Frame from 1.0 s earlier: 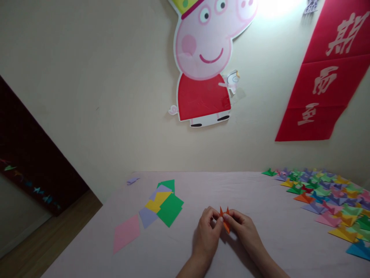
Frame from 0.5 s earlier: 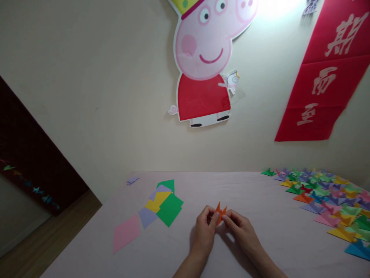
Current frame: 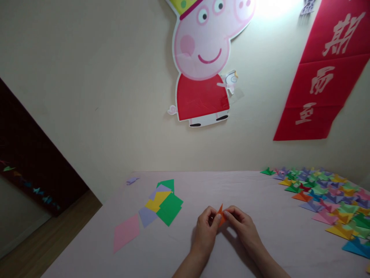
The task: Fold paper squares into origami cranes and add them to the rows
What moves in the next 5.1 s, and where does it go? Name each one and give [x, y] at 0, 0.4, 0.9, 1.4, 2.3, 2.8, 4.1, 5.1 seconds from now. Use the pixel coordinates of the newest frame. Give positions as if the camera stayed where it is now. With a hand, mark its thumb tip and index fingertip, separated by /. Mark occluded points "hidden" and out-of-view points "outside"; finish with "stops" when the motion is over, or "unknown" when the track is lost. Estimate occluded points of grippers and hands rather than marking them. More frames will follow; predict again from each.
left hand: [221, 215]/[220, 222] [220, 213]/[221, 218] [218, 223]/[222, 217] [220, 215]/[216, 213] [218, 215]/[219, 215] [220, 214]/[219, 220] [221, 217]/[219, 219] [223, 219]/[224, 221]

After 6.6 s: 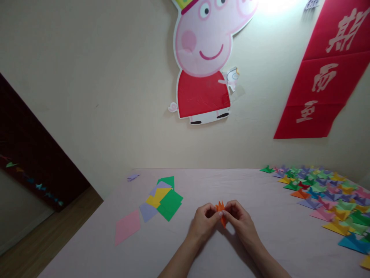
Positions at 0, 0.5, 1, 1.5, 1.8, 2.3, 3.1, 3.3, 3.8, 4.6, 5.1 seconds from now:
orange origami crane: [221, 211] [219, 207] [219, 206] [219, 209] [220, 214] [221, 215] [221, 210] [221, 210] [221, 213] [231, 202] [271, 175]
left hand: [221, 212]/[217, 217] [220, 210]/[218, 213] [219, 211]/[215, 210] [218, 216]/[211, 205] [222, 218]/[218, 209] [223, 220]/[221, 226] [224, 215]/[222, 220] [223, 215]/[221, 220] [222, 218]/[224, 220] [218, 212]/[220, 212] [215, 211]/[219, 212]
right hand: [222, 210]/[227, 212] [222, 209]/[222, 212] [221, 210]/[223, 214] [220, 211]/[222, 206] [221, 210]/[224, 218] [222, 209]/[224, 219] [226, 206]/[226, 213] [226, 207]/[226, 211] [223, 209]/[223, 216] [236, 199]/[238, 203] [275, 171]/[280, 174]

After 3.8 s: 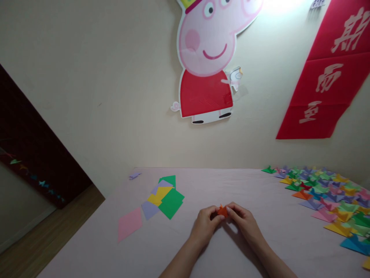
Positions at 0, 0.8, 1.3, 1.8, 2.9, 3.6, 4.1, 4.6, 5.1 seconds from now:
orange origami crane: [223, 212] [233, 201] [272, 175] [269, 176] [274, 175] stops
left hand: [224, 217]/[225, 219] [220, 211]/[222, 211] [217, 210]/[220, 211] [217, 209]/[220, 211] [176, 198]/[171, 189] [159, 193]/[154, 189] unknown
right hand: [225, 208]/[224, 215] [238, 198]/[240, 203] [277, 172]/[282, 175] [274, 170]/[278, 172] [219, 216]/[215, 212] [219, 217]/[215, 214] [219, 217]/[215, 215] stops

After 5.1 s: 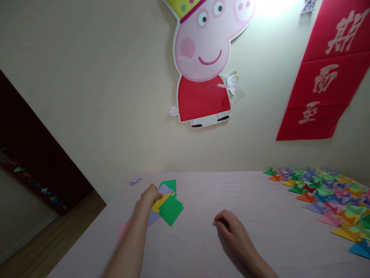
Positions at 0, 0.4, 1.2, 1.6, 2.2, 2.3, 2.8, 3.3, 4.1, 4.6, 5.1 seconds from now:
pink paper square: [123, 231] [123, 231] [123, 231] [123, 231] [123, 231] [123, 231] [128, 240] [129, 242] [231, 217] [232, 222] [230, 221]
yellow paper square: [162, 200] [162, 198] [159, 194] [159, 185] [168, 197] stops
lavender paper square: [165, 190] [164, 187] [158, 183] [153, 178] [157, 194] stops
left hand: [161, 191]/[157, 191] [160, 192]/[157, 193] [154, 186]/[155, 190] [152, 180]/[150, 183] unknown
right hand: [220, 222]/[217, 224] [221, 223]/[217, 224] [221, 223]/[217, 223] [221, 223]/[217, 223] [222, 223]/[217, 223] [222, 223]/[217, 223] [219, 223]/[217, 224] [220, 223]/[217, 224] [243, 217]/[241, 220] [248, 229]/[244, 232] [242, 237]/[237, 237]

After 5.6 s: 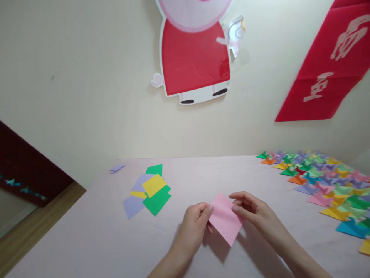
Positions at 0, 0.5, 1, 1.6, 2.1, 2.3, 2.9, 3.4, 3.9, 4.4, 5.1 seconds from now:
pink paper square: [225, 219] [223, 204] [221, 208] [218, 203] [218, 204] [218, 204] [218, 205] [219, 209] [221, 211] [217, 213] [221, 219]
left hand: [214, 204]/[215, 220] [208, 207]/[214, 208] [210, 230]/[216, 213] [207, 228]/[217, 211] [215, 223]/[220, 211] [218, 224]/[220, 211] [210, 225]/[209, 212] [208, 226]/[211, 210] [205, 226]/[209, 212] [201, 227]/[205, 202] [228, 247]/[214, 210]
right hand: [231, 204]/[229, 200] [234, 203]/[231, 208] [232, 212]/[233, 221] [229, 203]/[231, 210] [228, 202]/[231, 210] [228, 203]/[230, 209] [228, 203]/[229, 209] [221, 205]/[222, 196] [236, 207]/[234, 194] [227, 216]/[220, 202] [233, 208]/[222, 207]

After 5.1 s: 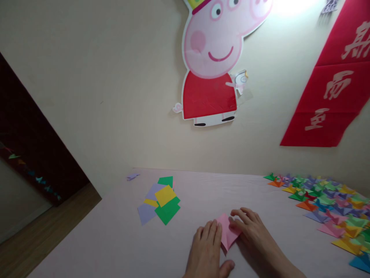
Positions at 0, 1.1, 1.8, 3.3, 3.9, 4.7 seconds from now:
pink paper square: [228, 232] [222, 225] [222, 224] [222, 224] [228, 236] [224, 221]
left hand: [235, 264]/[221, 226] [227, 251]/[223, 228] [231, 253]/[228, 230] [209, 252]/[206, 221] [230, 268]/[221, 222] [226, 256]/[220, 217]
right hand: [240, 226]/[229, 224] [229, 220]/[226, 222] [230, 220]/[227, 223] [233, 227]/[230, 215] [239, 233]/[231, 236] [231, 218]/[231, 226]

